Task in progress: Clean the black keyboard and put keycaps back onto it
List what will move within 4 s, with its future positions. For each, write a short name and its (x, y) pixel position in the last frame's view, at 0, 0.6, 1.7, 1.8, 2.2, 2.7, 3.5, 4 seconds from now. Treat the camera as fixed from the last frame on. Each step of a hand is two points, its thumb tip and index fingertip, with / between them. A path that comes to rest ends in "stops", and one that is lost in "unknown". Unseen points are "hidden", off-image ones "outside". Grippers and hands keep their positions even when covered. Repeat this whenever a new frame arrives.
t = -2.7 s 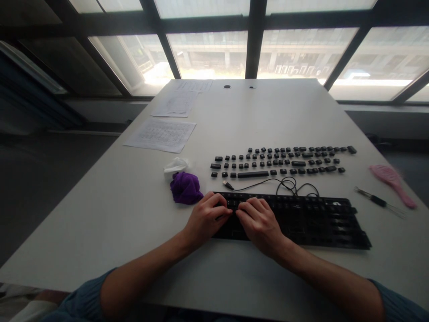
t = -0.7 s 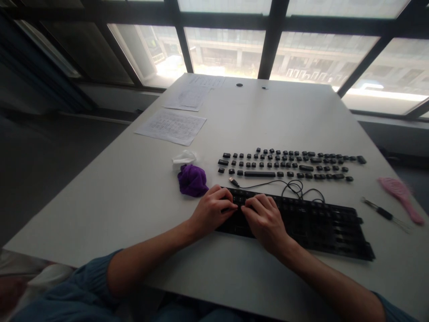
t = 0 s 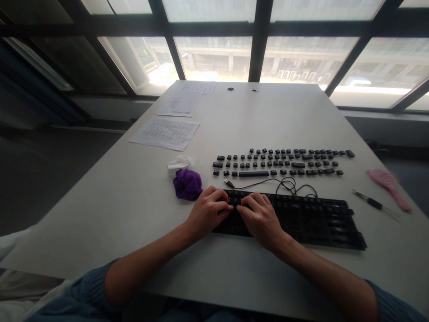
left hand: (232, 208)/(230, 212) (230, 204)/(231, 205) (232, 206)/(234, 205) (232, 207)/(234, 206) (231, 207)/(233, 208) (233, 208)/(231, 212) (233, 208)/(232, 210) (221, 194)/(226, 196)

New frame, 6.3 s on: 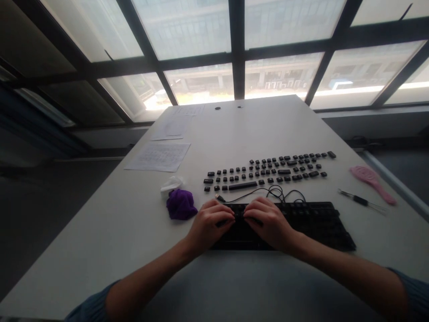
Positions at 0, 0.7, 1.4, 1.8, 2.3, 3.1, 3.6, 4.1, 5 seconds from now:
left hand: (234, 218)/(235, 219) (233, 223)/(237, 222) (234, 224)/(235, 224) (234, 223)/(237, 222) (233, 221)/(237, 221) (230, 219)/(235, 216) (223, 213)/(230, 205) (213, 199)/(217, 191) (252, 160)/(251, 158)
right hand: (246, 215)/(245, 218) (244, 224)/(241, 228) (243, 224)/(240, 229) (243, 224)/(241, 229) (243, 222)/(241, 227) (243, 221)/(242, 226) (252, 213)/(246, 214) (352, 186)/(346, 183) (259, 159)/(256, 158)

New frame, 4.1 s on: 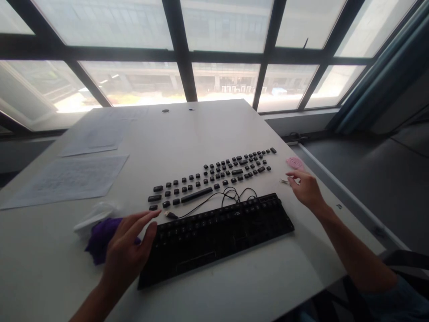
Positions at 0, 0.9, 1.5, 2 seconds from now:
small black keycap: (206, 166) (206, 166) (199, 173) (202, 233)
small black keycap: (212, 166) (212, 162) (210, 165) (212, 227)
left hand: (156, 224)/(161, 213) (207, 167)/(206, 165) (200, 177)/(201, 169) (202, 235)/(201, 233)
right hand: (288, 177)/(284, 175) (214, 164)/(211, 164) (212, 170)/(208, 168) (214, 228)/(214, 231)

